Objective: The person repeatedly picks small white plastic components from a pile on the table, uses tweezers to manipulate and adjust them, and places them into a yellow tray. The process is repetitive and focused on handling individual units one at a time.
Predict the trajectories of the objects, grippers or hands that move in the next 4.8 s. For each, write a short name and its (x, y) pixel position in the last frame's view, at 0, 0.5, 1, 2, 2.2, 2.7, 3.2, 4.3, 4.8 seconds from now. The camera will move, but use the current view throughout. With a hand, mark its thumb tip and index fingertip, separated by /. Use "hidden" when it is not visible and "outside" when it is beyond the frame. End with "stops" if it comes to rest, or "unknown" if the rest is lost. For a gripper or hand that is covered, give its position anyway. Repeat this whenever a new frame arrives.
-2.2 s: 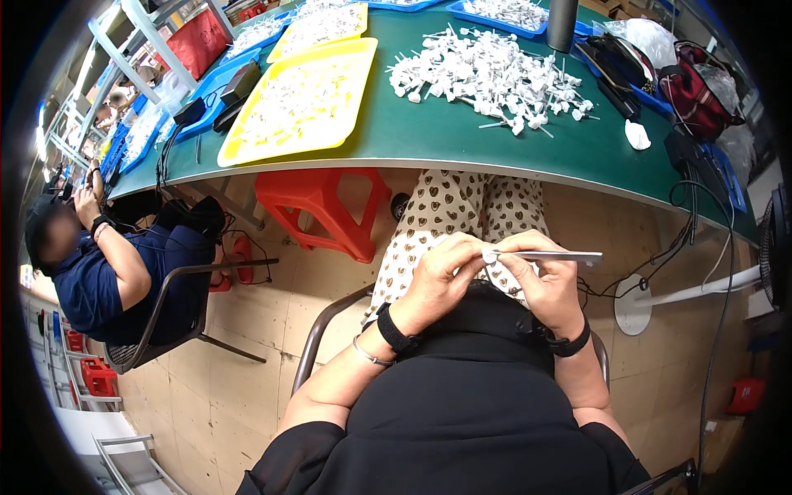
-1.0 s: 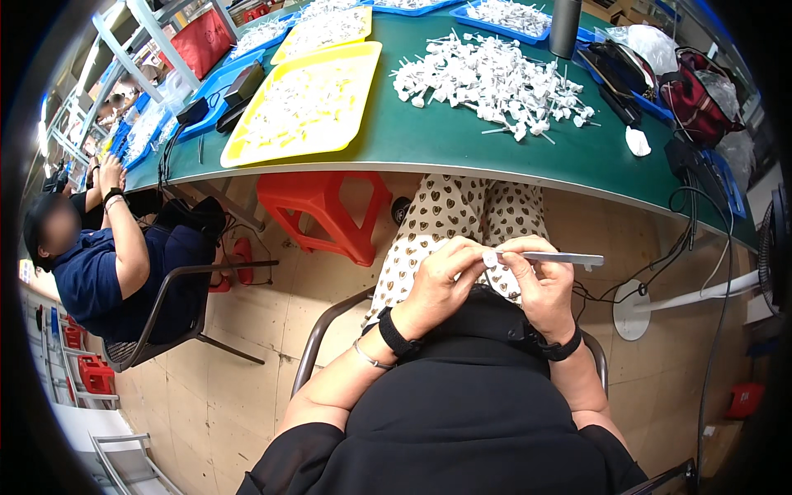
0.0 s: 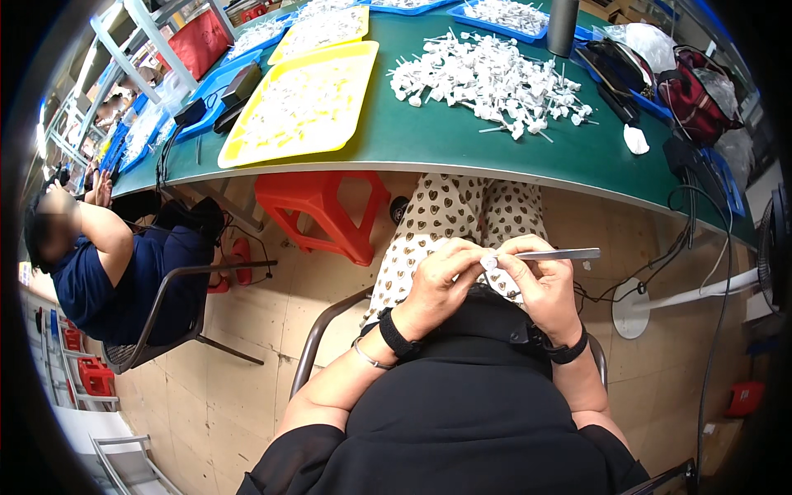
metal tweezers: (552, 255) (567, 248) (569, 238) (588, 224) (589, 227) (568, 224) (556, 224) stops
small white plastic component: (489, 262) (488, 256) (310, 105) hidden hidden hidden hidden hidden hidden
small white plastic component: hidden hidden hidden (442, 94) (451, 133) (494, 233) (504, 241) stops
left hand: (482, 264)/(490, 253) (477, 260)/(488, 245) (330, 109)/(321, 98) (448, 102)/(439, 100) (455, 137)/(454, 140) (497, 241)/(496, 237) (508, 252)/(505, 252) stops
right hand: (501, 262)/(502, 256) (527, 247)/(525, 237) (532, 235)/(529, 229) (554, 223)/(546, 217) (554, 225)/(544, 218) (550, 226)/(539, 216) (548, 222)/(536, 214) stops

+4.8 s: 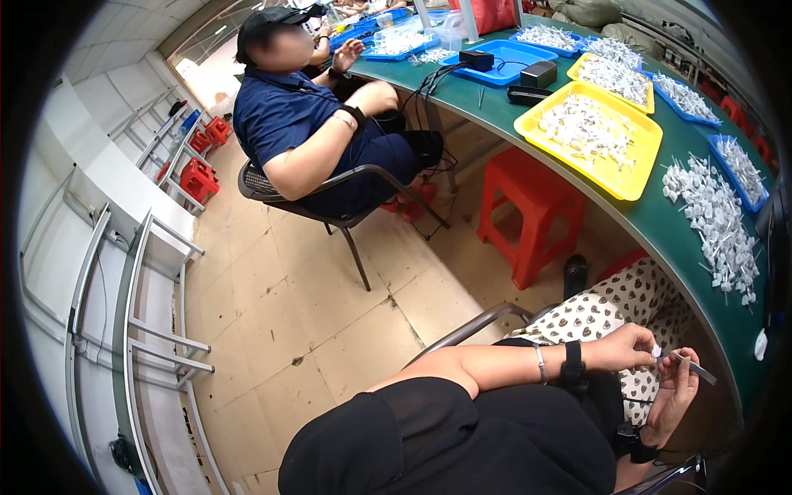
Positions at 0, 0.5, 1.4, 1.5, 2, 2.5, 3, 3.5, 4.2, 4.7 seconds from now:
metal tweezers: (691, 365) (706, 392) (687, 384) (684, 383) (685, 387) (690, 364) (686, 362) (682, 369) (678, 379) (675, 381)
small white plastic component: (656, 351) (655, 352) (649, 353) (648, 353) (647, 358) (635, 328) (633, 327) (640, 333) (644, 348) (643, 352)
left hand: (653, 361)/(650, 357) (652, 362)/(649, 358) (647, 362)/(644, 361) (646, 361)/(642, 362) (644, 365)/(641, 366) (635, 334)/(636, 333) (632, 333)/(632, 333) (636, 341)/(639, 337) (640, 354)/(647, 348) (638, 357)/(645, 349)
right hand: (687, 358)/(683, 348) (686, 390)/(688, 373) (665, 378)/(671, 365) (662, 376)/(669, 363) (662, 378)/(669, 366) (670, 355)/(672, 345) (667, 351)/(665, 342) (666, 359)/(667, 348) (660, 356)/(662, 348) (657, 358)/(657, 353)

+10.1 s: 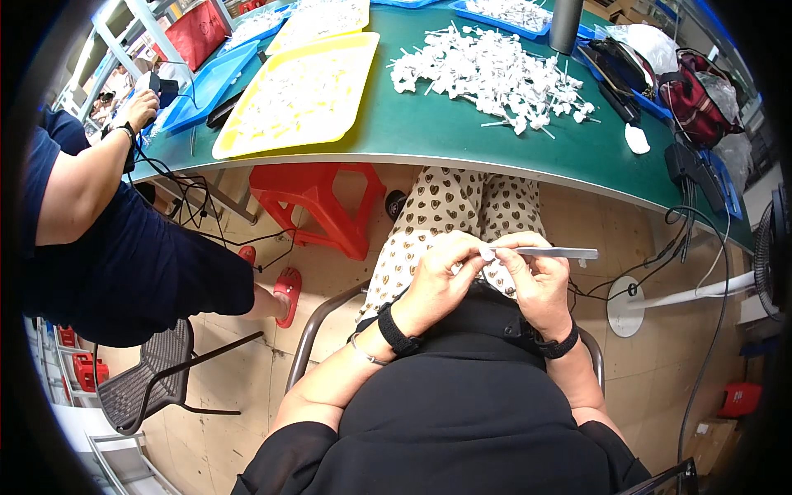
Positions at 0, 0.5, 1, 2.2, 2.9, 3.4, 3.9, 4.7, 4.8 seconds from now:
metal tweezers: (546, 251) (545, 253) (549, 251) (548, 252) (556, 245) (554, 242) (561, 241) (554, 240) (554, 241)
small white plastic component: (486, 252) (487, 256) (484, 251) (486, 253) (486, 255) (482, 249) (412, 161) (442, 219) (442, 223)
left hand: (485, 258)/(487, 251) (484, 260)/(486, 253) (484, 259)/(485, 251) (485, 259)/(485, 254) (483, 262)/(486, 253) (485, 257)/(484, 253) (415, 166)/(416, 159) (433, 209)/(451, 187) (436, 213)/(455, 190)
right hand: (499, 250)/(497, 247) (500, 253)/(499, 250) (498, 254)/(498, 249) (501, 251)/(498, 247) (510, 250)/(509, 241) (514, 243)/(512, 234) (523, 240)/(521, 232) (520, 239)/(516, 234) (520, 240)/(515, 235)

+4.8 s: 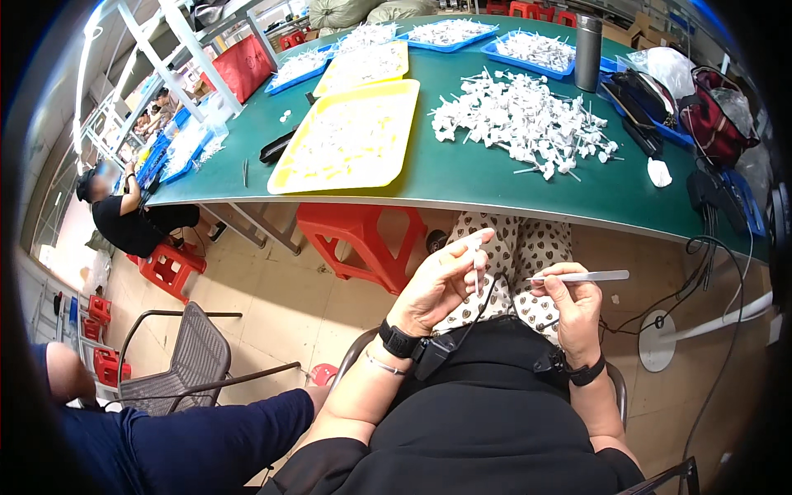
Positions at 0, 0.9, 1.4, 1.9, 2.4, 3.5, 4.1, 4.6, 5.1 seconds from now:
metal tweezers: (578, 277) (575, 278) (545, 468) (483, 492) (595, 334) (571, 287) stops
small white plastic component: hidden hidden hidden hidden (507, 222) (511, 281) (517, 287) stops
left hand: (472, 253)/(490, 232) (376, 132)/(358, 110) (525, 170)/(533, 165) (538, 146)/(535, 143) (514, 234)/(518, 231) (513, 288)/(515, 281) (515, 293)/(518, 282) stops
right hand: (547, 277)/(543, 273) (540, 283)/(540, 277) (529, 490)/(520, 486) outside (558, 358)/(568, 310) (536, 288)/(536, 272) (525, 290)/(528, 281) stops

